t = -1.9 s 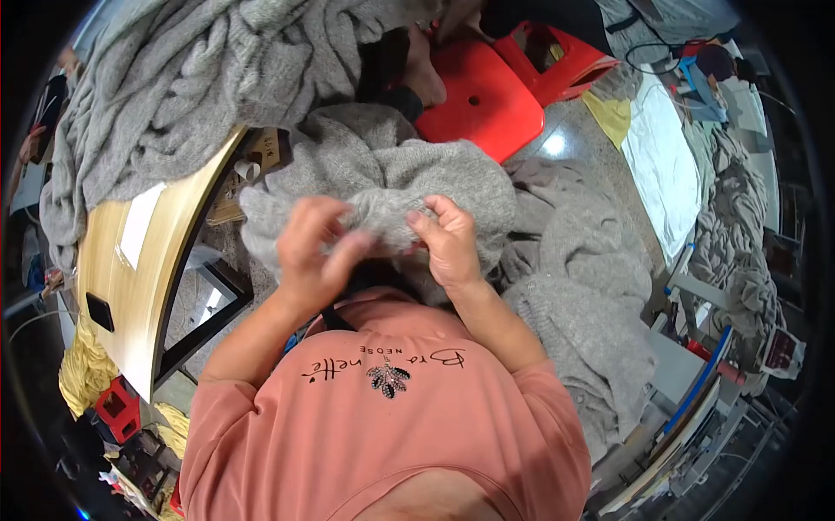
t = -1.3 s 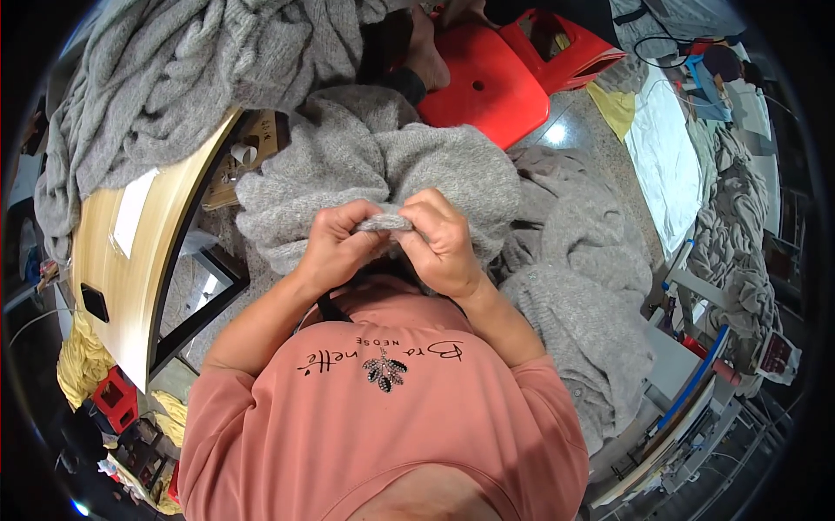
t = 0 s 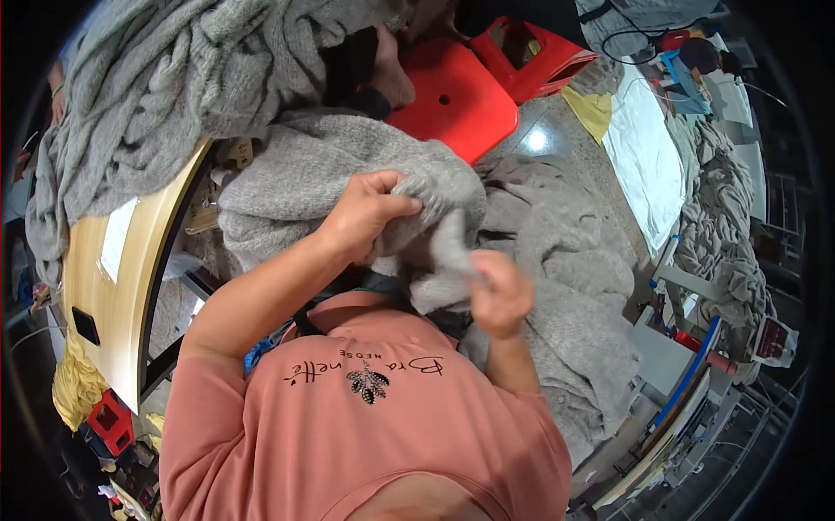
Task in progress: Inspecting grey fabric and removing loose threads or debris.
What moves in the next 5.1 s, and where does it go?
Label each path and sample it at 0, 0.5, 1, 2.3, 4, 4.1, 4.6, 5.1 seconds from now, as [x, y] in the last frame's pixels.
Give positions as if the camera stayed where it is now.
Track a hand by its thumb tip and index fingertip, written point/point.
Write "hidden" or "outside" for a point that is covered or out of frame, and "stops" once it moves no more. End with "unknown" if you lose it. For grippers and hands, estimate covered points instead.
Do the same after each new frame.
left hand: [421, 201]/[421, 199] [405, 234]/[407, 234] [397, 234]/[399, 229] [384, 224]/[390, 216] [396, 232]/[393, 232] [398, 236]/[399, 235] [363, 194]/[370, 187] [341, 168]/[347, 160]
right hand: [470, 268]/[473, 259] [420, 259]/[415, 250] [421, 243]/[416, 233] [424, 228]/[418, 215] [413, 227]/[412, 233] [406, 240]/[405, 242] [423, 260]/[432, 228] [479, 240]/[481, 220]

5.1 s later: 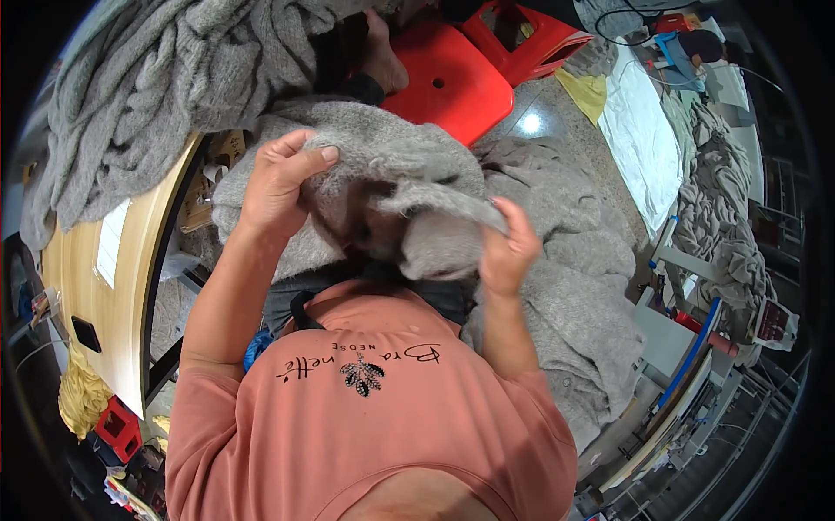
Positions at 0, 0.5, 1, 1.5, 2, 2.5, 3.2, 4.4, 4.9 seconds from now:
grey knitted cardigan: [355, 176] [348, 176] [382, 175] [365, 170] [348, 170] [343, 164] [350, 176] [355, 168] [355, 169]
left hand: [336, 153]/[340, 144] [413, 230]/[412, 235] [392, 225]/[396, 224] [375, 213]/[393, 202] [384, 210]/[399, 204] [385, 204]/[395, 195] [406, 233]/[405, 234] [409, 214]/[406, 212] [404, 215]/[407, 219]
right hand: [480, 222]/[481, 201] [431, 262]/[426, 244] [411, 240]/[409, 225] [419, 226]/[408, 198] [424, 211]/[413, 190] [421, 219]/[422, 196] [414, 208]/[413, 208] [418, 261]/[409, 249] [424, 235]/[417, 229]

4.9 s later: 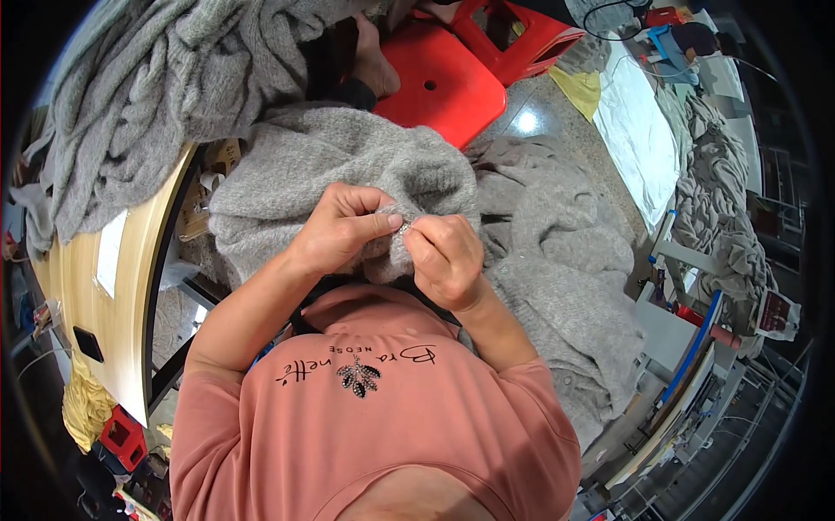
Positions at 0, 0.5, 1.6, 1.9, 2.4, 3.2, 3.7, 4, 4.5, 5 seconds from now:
grey knitted cardigan: [347, 175] [346, 179] [345, 182] [346, 179] [340, 174] [346, 182] [359, 182] [359, 169] [400, 224] [360, 196]
left hand: [398, 219]/[400, 223] [391, 229]/[394, 225] [384, 226]/[399, 222] [384, 216]/[396, 204] [372, 204]/[368, 203] [399, 246]/[395, 247] [363, 175]/[361, 179] [335, 153]/[339, 157] [333, 299]/[329, 288] [379, 275]/[377, 260]
right hand: [418, 239]/[410, 232] [413, 230]/[410, 222] [429, 242]/[414, 223] [434, 230]/[423, 211] [437, 222]/[430, 204] [396, 224]/[402, 220] [428, 246]/[434, 229] [459, 238]/[465, 217] [564, 348]/[592, 333] [439, 239]/[447, 246]

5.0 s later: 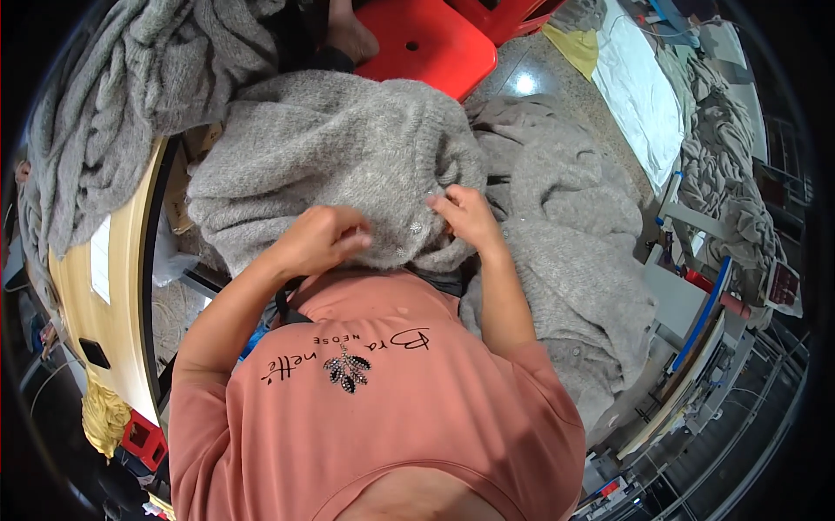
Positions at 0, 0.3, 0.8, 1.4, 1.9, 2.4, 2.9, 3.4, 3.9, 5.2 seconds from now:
grey knitted cardigan: [342, 167] [341, 164] [342, 159] [353, 158] [342, 155] [331, 153] [329, 151] [326, 161] [327, 165] [328, 156]
left hand: [365, 249]/[363, 233] [408, 208]/[419, 181] [407, 204]/[412, 186] [357, 212]/[354, 197] [330, 247]/[333, 235] [341, 235]/[339, 220] [361, 225]/[360, 209] [352, 213]/[348, 209] [341, 240]/[359, 227] [378, 206]/[379, 176]
right hand: [430, 206]/[439, 213] [437, 198]/[436, 201] [442, 207]/[440, 195] [496, 194]/[501, 179] [430, 211]/[425, 190] [397, 239]/[400, 217] [378, 217]/[375, 216] [367, 227]/[363, 220] [359, 247]/[374, 238] [393, 200]/[387, 199]

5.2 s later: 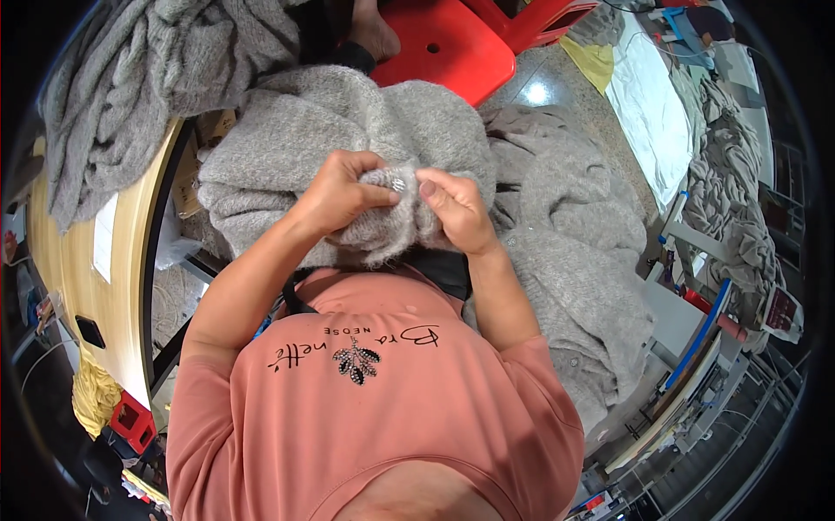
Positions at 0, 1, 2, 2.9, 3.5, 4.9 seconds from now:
grey knitted cardigan: [350, 150] [349, 156] [350, 159] [373, 161] [345, 154] [337, 154]
left hand: [395, 204]/[398, 175] [383, 224]/[384, 214] [370, 213]/[371, 214] [360, 219]/[363, 215] [377, 222]/[380, 211] [367, 215]/[370, 203]
right hand: [411, 200]/[406, 198] [391, 224]/[393, 223] [382, 234]/[381, 221] [378, 228]/[386, 231] [389, 219]/[389, 222] [378, 228]/[386, 212]

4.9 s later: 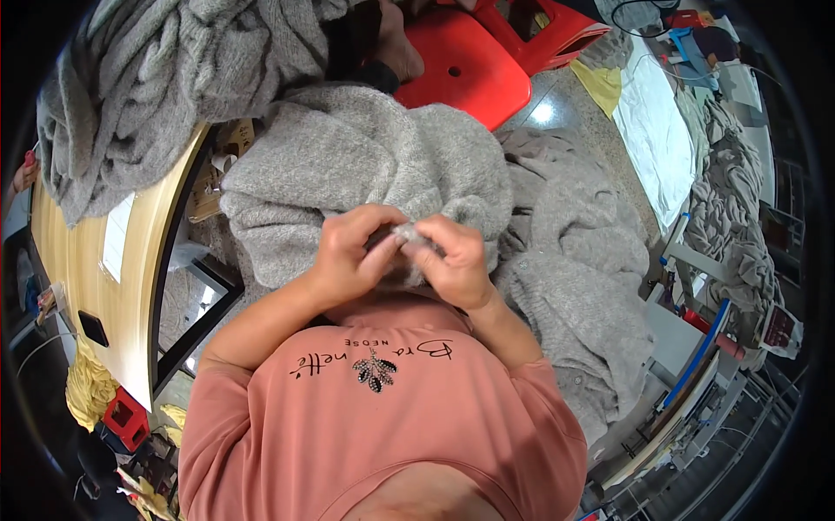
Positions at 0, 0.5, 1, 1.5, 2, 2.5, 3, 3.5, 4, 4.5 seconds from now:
left hand: [394, 237]/[398, 225] [397, 244]/[399, 249] [392, 246]/[389, 245] [400, 248]/[396, 246] [394, 248]/[391, 247] [396, 254]/[395, 241] [374, 254]/[380, 253] [385, 269]/[392, 252] [394, 265]/[387, 262] [397, 263]/[390, 259]
right hand: [405, 250]/[413, 234] [413, 260]/[414, 261] [416, 249]/[416, 242] [412, 259]/[415, 254] [409, 254]/[407, 242] [413, 254]/[411, 243] [406, 275]/[413, 247] [399, 271]/[403, 248] [395, 261]/[399, 246] [404, 269]/[403, 249]

